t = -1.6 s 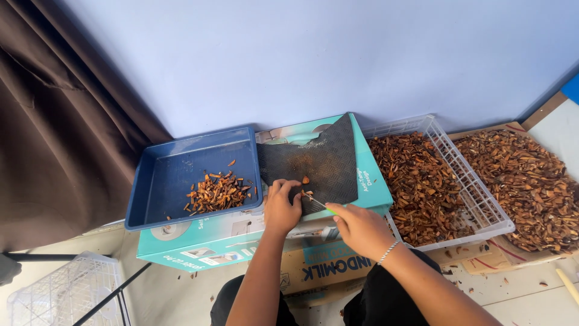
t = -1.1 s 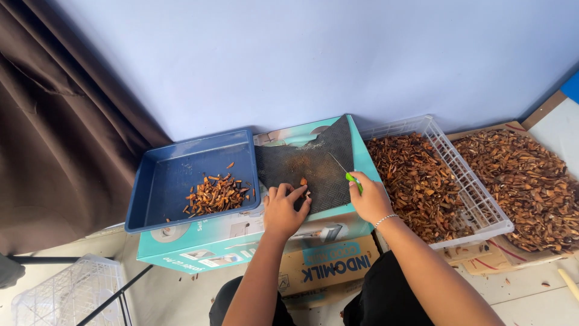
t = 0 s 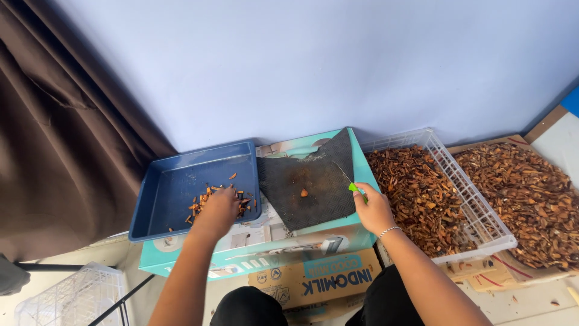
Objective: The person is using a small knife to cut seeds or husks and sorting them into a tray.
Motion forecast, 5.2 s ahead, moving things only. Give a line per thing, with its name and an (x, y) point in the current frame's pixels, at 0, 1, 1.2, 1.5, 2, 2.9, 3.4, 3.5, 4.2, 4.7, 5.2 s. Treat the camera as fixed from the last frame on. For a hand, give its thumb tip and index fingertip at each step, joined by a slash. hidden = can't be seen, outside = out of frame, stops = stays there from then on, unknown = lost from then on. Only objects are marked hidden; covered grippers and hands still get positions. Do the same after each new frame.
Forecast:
small knife with green handle: (350, 183) (351, 182) (331, 199) (321, 207) (317, 206) (314, 203) (317, 207) (318, 207) (316, 208) (326, 203) (319, 211)
left hand: (235, 203)/(233, 203) (300, 210)/(301, 197) (299, 211)/(302, 198) stops
right hand: (359, 193)/(354, 187) (359, 192)/(354, 180) (342, 210)/(329, 193) (332, 219)/(323, 209) (324, 215)/(316, 207) (322, 213)/(316, 206) (327, 217)/(319, 209) (327, 217)/(319, 209) (324, 215)/(316, 211) (334, 213)/(326, 204) (331, 221)/(322, 210)

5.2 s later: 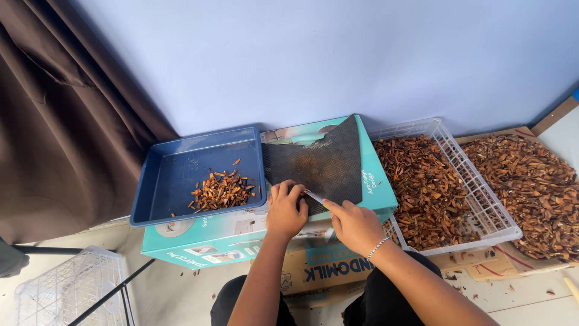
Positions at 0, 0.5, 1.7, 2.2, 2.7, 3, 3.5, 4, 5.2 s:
small knife with green handle: (324, 202) (341, 186) stops
orange-brown seed: (303, 190) (305, 193) (309, 194) (311, 193) (309, 195) (294, 192) (267, 186) (236, 179) hidden
left hand: (302, 203)/(304, 193) (297, 200)/(304, 184) (306, 194)/(306, 193) (305, 195)/(308, 194) (301, 197)/(301, 195) (309, 196)/(310, 195) (307, 197)/(308, 195) (234, 180)/(232, 179) (261, 185)/(265, 169)
right hand: (336, 213)/(327, 202) (349, 199)/(345, 191) (359, 185)/(358, 179) (361, 186)/(358, 178) (361, 187)/(359, 180) (362, 187)/(360, 180) (362, 186)/(359, 179) (364, 187)/(360, 179) (370, 180)/(366, 173)

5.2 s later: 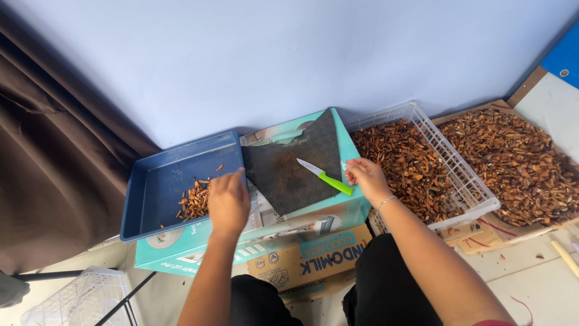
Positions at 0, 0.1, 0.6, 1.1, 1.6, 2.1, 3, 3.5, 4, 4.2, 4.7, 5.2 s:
brown seed with pale inside: hidden hidden hidden hidden hidden hidden hidden hidden (414, 192) (408, 193) (363, 191) (307, 188)
left hand: (242, 186)/(243, 170) (261, 191)/(266, 177) (286, 196)/(283, 181) (285, 190)/(280, 178) (285, 190)/(280, 180) (286, 189)/(281, 181) (285, 189)/(281, 182) (286, 190)/(283, 183) (285, 191)/(282, 184) (285, 191)/(282, 184) (284, 192)/(282, 185) (279, 191)/(283, 187)
right hand: (350, 169)/(346, 163) (365, 160)/(358, 156) (396, 203)/(395, 190) (383, 196)/(374, 187) (395, 195)/(392, 190) (389, 186)/(389, 177) (381, 192)/(380, 193) (406, 198)/(409, 190) (419, 195)/(418, 189) (411, 199)/(410, 190) (402, 190)/(402, 189) (308, 188)/(308, 186)

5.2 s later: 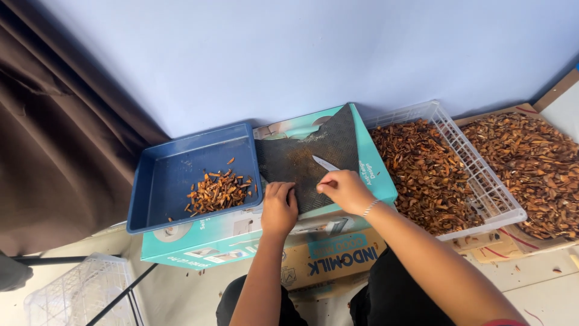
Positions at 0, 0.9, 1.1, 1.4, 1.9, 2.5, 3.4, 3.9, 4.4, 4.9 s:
small knife with green handle: (333, 168) (337, 177) (335, 180) (321, 197) (322, 201) (321, 201) (318, 200) stops
brown seed with pale inside: (319, 189) (307, 194) (302, 189) stops
left hand: (290, 191)/(294, 187) (305, 199)/(308, 189) (302, 194)/(302, 187) (300, 192)/(300, 186) (300, 194)/(300, 184) (302, 190)/(299, 191) stops
right hand: (321, 189)/(321, 186) (343, 184)/(344, 180) (342, 189)/(337, 179) (332, 212)/(322, 191) (331, 213)/(325, 196) (332, 214)/(325, 199) (328, 216)/(319, 197) (326, 217)/(317, 198) stops

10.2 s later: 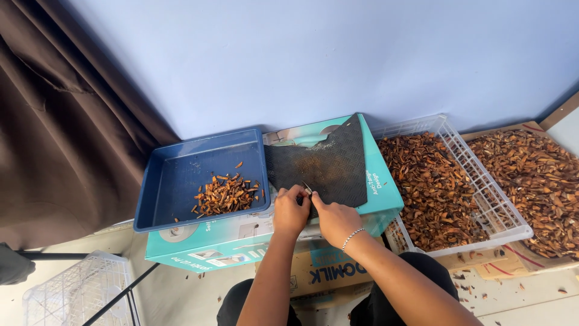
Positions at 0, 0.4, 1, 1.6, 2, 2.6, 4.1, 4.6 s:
small knife with green handle: (313, 194) (325, 201) (322, 202) (318, 199) (319, 197) (326, 200) (338, 189) (338, 189)
left hand: (305, 202)/(304, 201) (306, 200)/(304, 199) (306, 200)/(305, 198) (305, 202)/(304, 199) (305, 202)/(305, 200) (305, 200)/(305, 193) (306, 198)/(314, 188) (308, 194)/(302, 194)
right hand: (329, 218)/(316, 193) (337, 216)/(329, 201) (333, 216)/(326, 203) (333, 219)/(321, 198) (337, 215)/(321, 193) (344, 215)/(330, 201) (369, 189)/(364, 177) (370, 194)/(362, 180)

